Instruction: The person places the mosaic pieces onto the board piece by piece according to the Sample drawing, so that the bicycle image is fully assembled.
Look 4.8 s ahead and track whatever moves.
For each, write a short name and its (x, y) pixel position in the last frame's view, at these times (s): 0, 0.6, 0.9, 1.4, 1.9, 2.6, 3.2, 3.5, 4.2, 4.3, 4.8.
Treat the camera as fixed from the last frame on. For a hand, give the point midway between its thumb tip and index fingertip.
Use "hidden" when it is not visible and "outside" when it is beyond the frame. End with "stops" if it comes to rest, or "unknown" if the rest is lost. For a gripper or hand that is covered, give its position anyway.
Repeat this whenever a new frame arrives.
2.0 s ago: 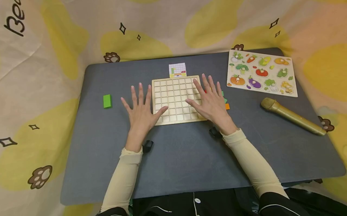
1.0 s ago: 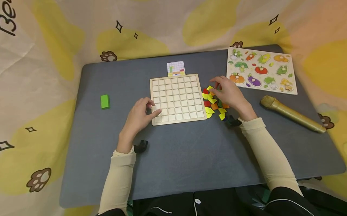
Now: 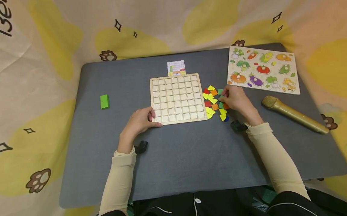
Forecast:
green square tile: (221, 99) (184, 85) (168, 86) (162, 93) stops
green square tile: (220, 91) (220, 91) (220, 91) (220, 91) (220, 91) (220, 91) (220, 91) (220, 91) (207, 86) (201, 87) (172, 92)
right hand: (219, 97) (182, 85) (166, 85) (159, 91) (163, 91) (203, 90) (219, 90) (219, 91) (207, 85) (201, 84) (171, 89)

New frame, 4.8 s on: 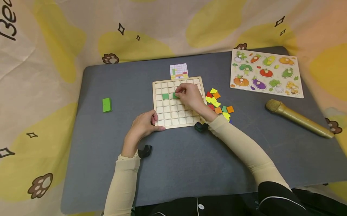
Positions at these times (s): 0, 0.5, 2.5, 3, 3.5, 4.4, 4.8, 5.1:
green square tile: (175, 95) (166, 101) stops
green square tile: (224, 109) (224, 109) (224, 108) (225, 108) (225, 104) (178, 102) (166, 107) (166, 109)
right hand: (174, 93) (163, 99) (220, 106) (223, 109) (223, 105) (176, 100) (164, 106) (164, 107)

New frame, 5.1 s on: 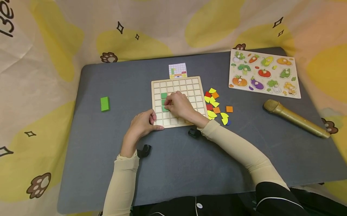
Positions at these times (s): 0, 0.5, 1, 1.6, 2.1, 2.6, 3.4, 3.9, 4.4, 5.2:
yellow quarter-circle tile: hidden hidden hidden (206, 99) (208, 100) (209, 100) (186, 92) (171, 95) stops
right hand: (162, 107) (163, 107) (182, 101) (203, 98) (205, 100) (206, 101) (184, 92) (171, 93) (169, 94) (185, 92)

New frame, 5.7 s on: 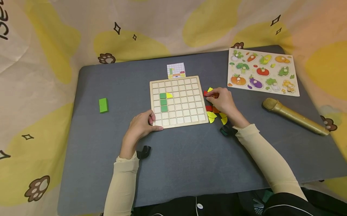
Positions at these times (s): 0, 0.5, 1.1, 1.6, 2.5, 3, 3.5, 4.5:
yellow quarter-circle tile: (214, 101) (215, 102) (218, 101) (195, 100) (159, 116) stops
right hand: (205, 97) (211, 101) (215, 102) (190, 102) (156, 114) (155, 116) (172, 113) (211, 115)

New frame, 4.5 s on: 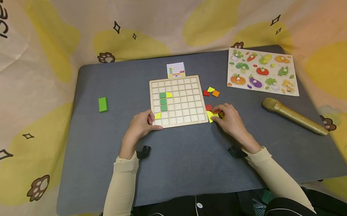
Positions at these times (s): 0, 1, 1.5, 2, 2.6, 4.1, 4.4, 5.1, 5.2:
yellow quarter-circle tile: (215, 115) (181, 111) (164, 114) stops
yellow quarter-circle tile: (209, 113) (209, 113) (209, 113) (209, 113) (209, 113) (209, 116) (208, 112) (169, 114) (167, 114)
right hand: (210, 115) (176, 112) (162, 113) (161, 114) (177, 112) (207, 116) (203, 113) (165, 115) (164, 115)

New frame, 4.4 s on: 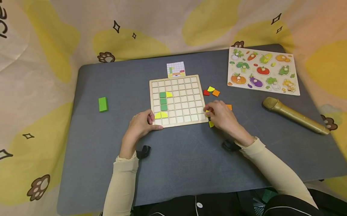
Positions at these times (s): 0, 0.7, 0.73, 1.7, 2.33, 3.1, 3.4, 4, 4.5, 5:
yellow quarter-circle tile: (208, 112) (169, 114) (167, 114) (158, 121) stops
yellow quarter-circle tile: (211, 124) (211, 124) (211, 124) (211, 124) (212, 124) (213, 124) (209, 119) (182, 116) (166, 121) (164, 121)
right hand: (203, 113) (165, 115) (164, 115) (158, 119) (187, 118) (209, 124) (203, 120) (176, 116) (163, 120) (162, 119)

